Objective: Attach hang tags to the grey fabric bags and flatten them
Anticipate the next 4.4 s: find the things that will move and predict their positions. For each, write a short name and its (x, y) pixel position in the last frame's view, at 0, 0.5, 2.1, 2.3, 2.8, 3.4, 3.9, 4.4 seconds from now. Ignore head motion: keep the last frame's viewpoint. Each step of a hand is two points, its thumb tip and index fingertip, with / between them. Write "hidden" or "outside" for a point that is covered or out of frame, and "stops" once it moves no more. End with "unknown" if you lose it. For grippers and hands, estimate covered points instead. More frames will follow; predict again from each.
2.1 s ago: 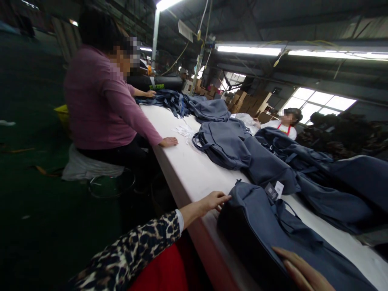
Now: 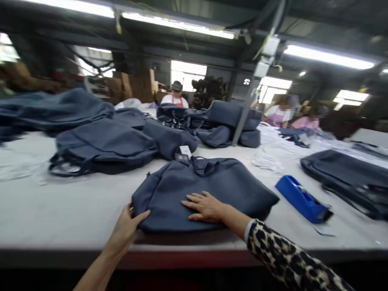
grey fabric bag with hang tags: (203, 194) hidden (199, 182) (202, 182) (212, 185) (196, 199) (199, 200) (200, 194)
left hand: (150, 207)/(141, 201) (174, 197)/(174, 179) unknown

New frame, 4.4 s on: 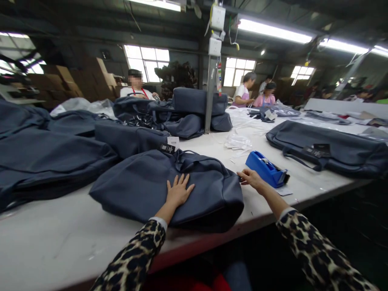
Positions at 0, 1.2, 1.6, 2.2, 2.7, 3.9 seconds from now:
grey fabric bag with hang tags: (170, 190) (170, 190) (169, 188) (173, 183) (173, 124) (177, 196)
left hand: (194, 184)/(189, 174) (211, 234)/(217, 203) (209, 233)/(218, 204) (180, 199)/(191, 187) (132, 92)/(131, 94) (128, 224)/(141, 213)
right hand: (237, 171)/(242, 176) (247, 210)/(240, 194) (238, 202)/(237, 209) (246, 182)/(242, 187) (195, 180)/(199, 160) (190, 207)/(187, 194)

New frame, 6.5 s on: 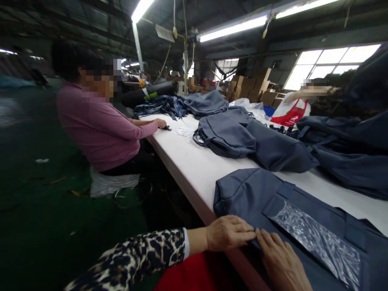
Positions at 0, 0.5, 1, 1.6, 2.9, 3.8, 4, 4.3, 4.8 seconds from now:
grey fabric bag with hang tags: (303, 238) (294, 227) (296, 232) (301, 251) (293, 245) (283, 241) (287, 242) (295, 249) outside
left hand: (247, 243)/(254, 233) (230, 197)/(226, 184) (224, 186)/(219, 187) (258, 229)/(269, 225) (326, 283)/(350, 270) outside outside outside outside
right hand: (268, 249)/(254, 233) (263, 251)/(257, 230) (261, 256)/(250, 236) (250, 268)/(249, 241) outside outside outside outside outside

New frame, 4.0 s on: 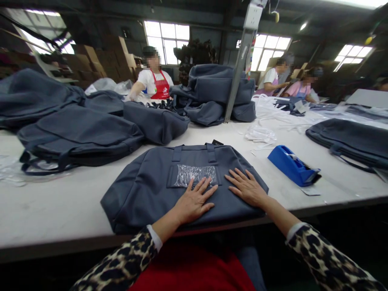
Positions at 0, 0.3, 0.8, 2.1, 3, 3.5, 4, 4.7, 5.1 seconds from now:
grey fabric bag with hang tags: (188, 188) (192, 187) (213, 187) (195, 174) (188, 177) (179, 179) (182, 178) (167, 184) (160, 177)
left hand: (214, 204)/(218, 189) (211, 224)/(216, 206) (200, 209)/(212, 207) (184, 169)/(188, 160) (195, 165)/(194, 156) (222, 200)/(207, 192) (210, 188)/(204, 193) (166, 213)/(161, 215) (146, 209)/(147, 204)
right hand: (231, 188)/(226, 176) (230, 188)/(225, 177) (245, 227)/(242, 203) (127, 223)/(132, 192) (247, 168)/(243, 165) (195, 150)/(190, 150) (210, 154)/(206, 149) (225, 178)/(220, 163) (202, 180)/(198, 172)

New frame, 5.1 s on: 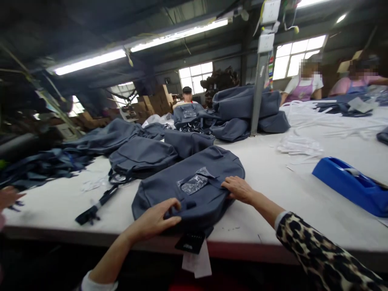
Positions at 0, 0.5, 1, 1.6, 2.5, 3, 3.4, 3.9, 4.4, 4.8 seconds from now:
grey fabric bag with hang tags: (189, 190) (188, 184) (184, 182) (186, 181) (186, 181) (187, 179) (189, 189) (185, 190) (179, 190) (179, 193)
left hand: (178, 216)/(179, 213) (173, 203)/(173, 201) (177, 192)/(173, 175) (183, 174)/(180, 176) (182, 174)/(180, 174) (181, 173)/(179, 174) (187, 182)/(185, 180) (194, 194)/(193, 192) (211, 197)/(209, 182) (216, 174)/(216, 173)
right hand: (228, 195)/(223, 187) (220, 184)/(218, 178) (207, 177)/(206, 174) (199, 197)/(200, 197) (205, 210)/(201, 198) (205, 217)/(206, 215) (240, 253)/(243, 254) (216, 200)/(212, 189) (219, 201)/(216, 192) (229, 189)/(225, 184)

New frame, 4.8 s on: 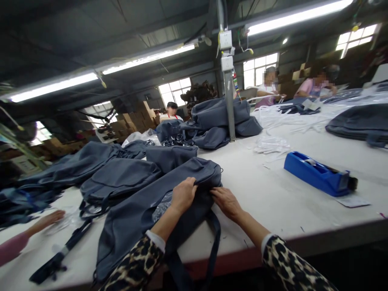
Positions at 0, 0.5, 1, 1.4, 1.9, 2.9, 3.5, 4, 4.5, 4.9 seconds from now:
grey fabric bag with hang tags: (161, 214) (159, 211) (163, 210) (164, 209) (162, 212) (165, 216) (169, 216) (174, 214) (175, 208) (177, 205)
left hand: (197, 186)/(197, 184) (189, 189)/(191, 186) (187, 193)/(189, 191) (182, 191)/(184, 189) (181, 197)/(183, 195) (180, 203)/(185, 199) (131, 258)/(133, 247) (119, 254)/(121, 233) (100, 259)/(111, 250) (138, 264)/(143, 241)
right hand: (213, 199)/(208, 193) (218, 188)/(216, 185) (220, 176)/(220, 178) (219, 176)/(221, 180) (224, 192)/(225, 187) (223, 199)/(226, 191) (217, 196)/(212, 198) (205, 203)/(194, 205) (214, 212)/(196, 214) (213, 209)/(202, 212)

